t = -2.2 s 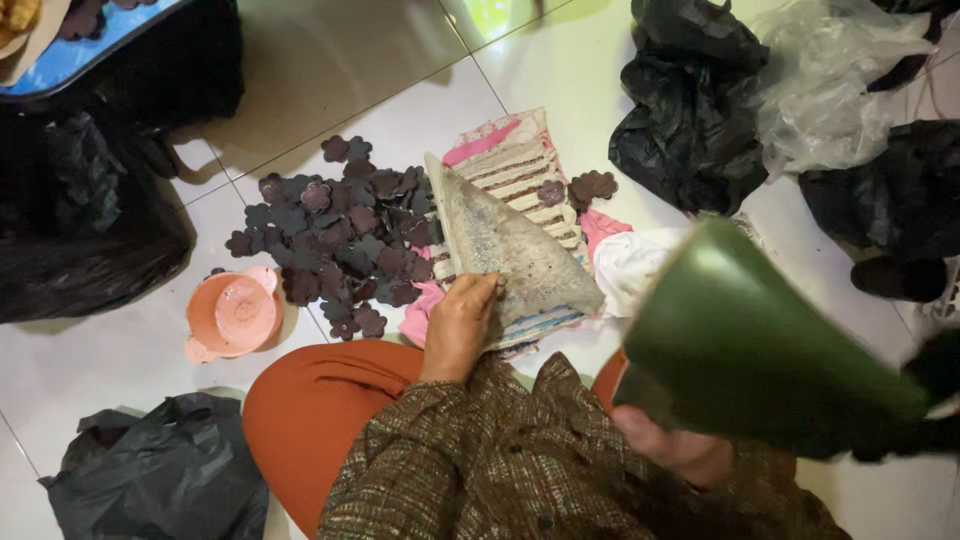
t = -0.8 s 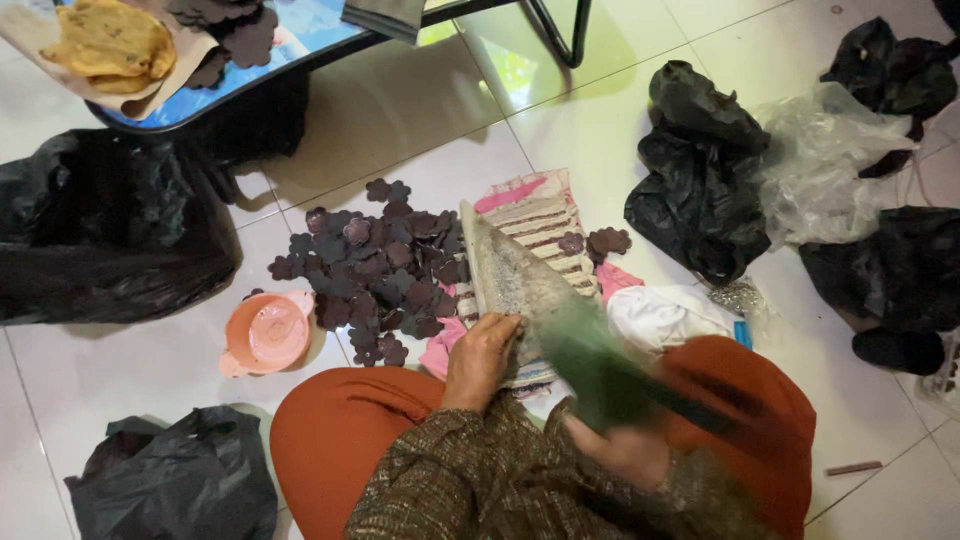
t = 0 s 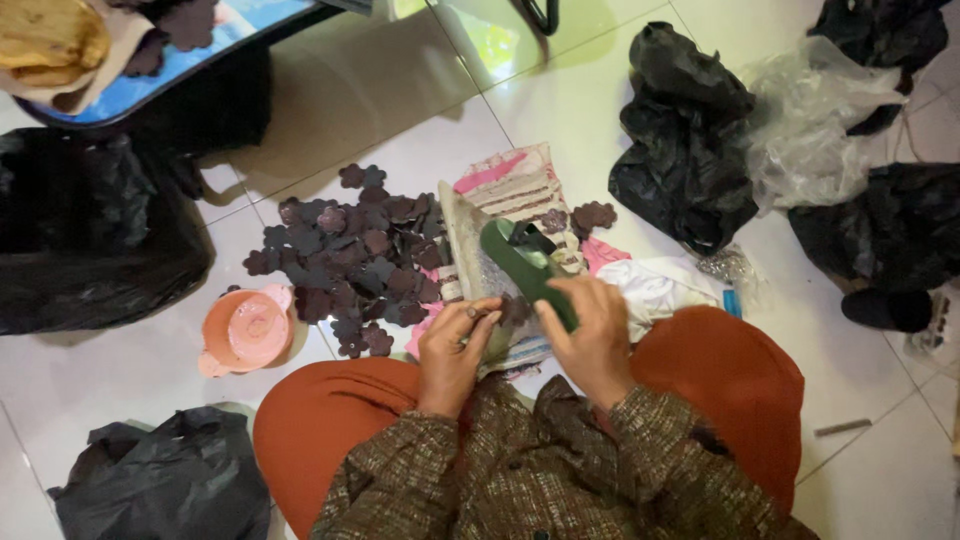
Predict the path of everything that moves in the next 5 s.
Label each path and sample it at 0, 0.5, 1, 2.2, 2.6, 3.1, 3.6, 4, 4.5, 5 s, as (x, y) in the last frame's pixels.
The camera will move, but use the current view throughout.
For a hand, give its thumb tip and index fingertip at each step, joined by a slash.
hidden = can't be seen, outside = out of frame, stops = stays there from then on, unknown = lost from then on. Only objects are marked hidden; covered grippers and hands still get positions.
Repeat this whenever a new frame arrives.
thin metal nail punch: (474, 314) (462, 315) (431, 309) (488, 322) (487, 321) (457, 314) (465, 303) stops
dark brown leather flower cutout: (514, 310) (517, 318) (526, 310) (507, 328) (510, 335) (509, 322) stops
left hand: (493, 317)/(495, 303) (471, 311)/(469, 308) (441, 314)/(445, 305) (504, 342)/(492, 347) (500, 341)/(486, 350) (476, 323)/(474, 316) (477, 301)/(484, 292) (480, 301)/(486, 294) (485, 304)/(490, 296) (487, 307)/(491, 299)
right hand: (543, 306)/(557, 279) (529, 320)/(527, 319) (546, 310)/(540, 311) (519, 335)/(521, 326) (527, 326)/(525, 322) (525, 326)/(525, 313) (516, 330)/(520, 312) (513, 335)/(515, 321) (523, 336)/(526, 327) (518, 347)/(525, 335)

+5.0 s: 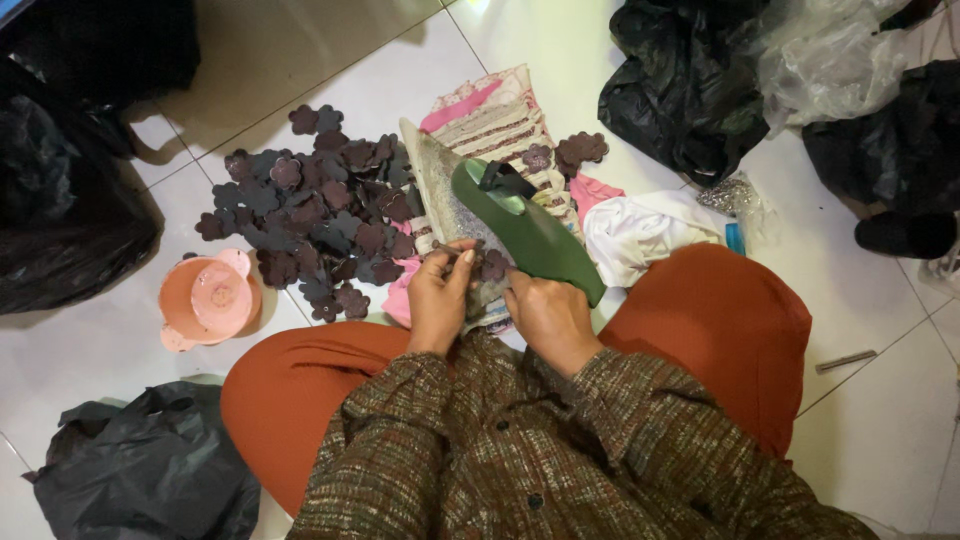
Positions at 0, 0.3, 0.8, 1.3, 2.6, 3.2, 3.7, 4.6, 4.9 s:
green plastic shoe last with black strap: (528, 231) (528, 231) (528, 231) (509, 219) (532, 294) (507, 218) (511, 226) stops
thin metal nail punch: (453, 251) (455, 249) hidden hidden hidden (449, 266) (420, 266) (263, 261) (274, 258)
left hand: (470, 253)/(475, 244) (472, 255)/(477, 248) (495, 266)/(493, 253) (499, 269)/(501, 257) (488, 264)/(496, 248) (470, 267)/(470, 256) (432, 260)/(431, 256) (263, 254)/(254, 238) (271, 253)/(252, 247)
right hand: (506, 293)/(512, 280) (505, 293)/(511, 279) (504, 292)/(515, 281) (531, 293)/(552, 199) (556, 363)/(591, 272) (518, 268)/(548, 213) (523, 273)/(521, 277) (452, 222)/(446, 204) (380, 248)/(377, 220)

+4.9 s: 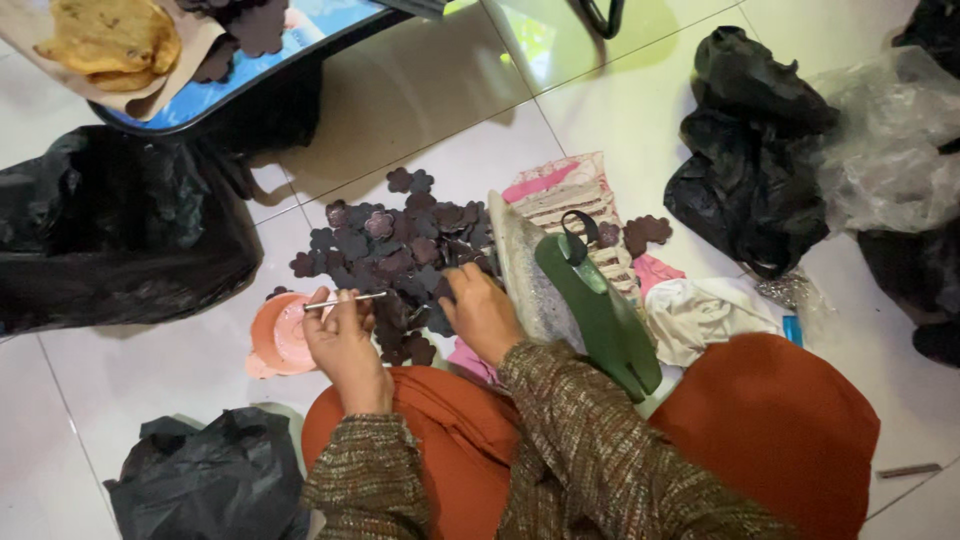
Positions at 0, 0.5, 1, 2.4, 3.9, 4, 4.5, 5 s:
green plastic shoe last with black strap: (598, 314) (598, 314) (598, 314) (588, 294) (610, 298) stops
thin metal nail punch: (345, 300) (358, 295) (354, 293) (492, 301) (504, 318) stops
dark brown leather flower cutout: (446, 288) (499, 311) (507, 336) (533, 314) (539, 333) (541, 333) (535, 327) (540, 325)
left hand: (345, 296)/(327, 287) (347, 289)/(342, 276) (344, 290)/(339, 276) (512, 307)/(499, 290) (521, 331)/(518, 315) (521, 332)/(516, 315) (527, 338)/(519, 317) (525, 339)/(516, 321)
right hand: (444, 301)/(445, 275) (507, 310)/(509, 303) (521, 331)/(525, 324) (567, 346)/(613, 276) (555, 329)/(549, 316) (564, 326)/(554, 312) (551, 329)/(544, 330) (573, 312)/(552, 315)

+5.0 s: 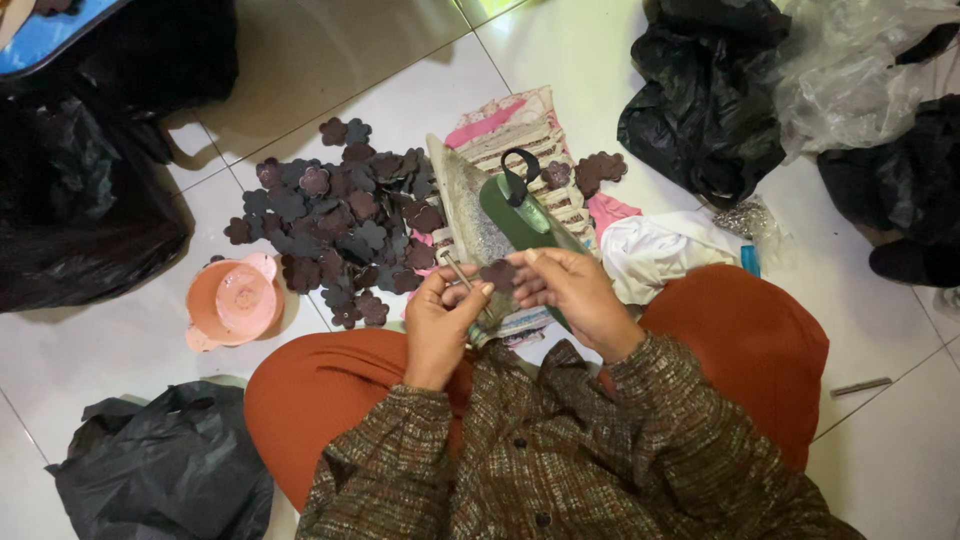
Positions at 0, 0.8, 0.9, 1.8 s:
thin metal nail punch: (459, 273) (412, 265) (440, 265) (458, 253)
left hand: (485, 291)/(475, 273) (426, 264)/(419, 248) (448, 265)/(442, 250) (474, 254)/(475, 249)
right hand: (530, 259)/(511, 264) (513, 272)/(502, 248) (527, 264)/(520, 243) (515, 278)/(551, 205)

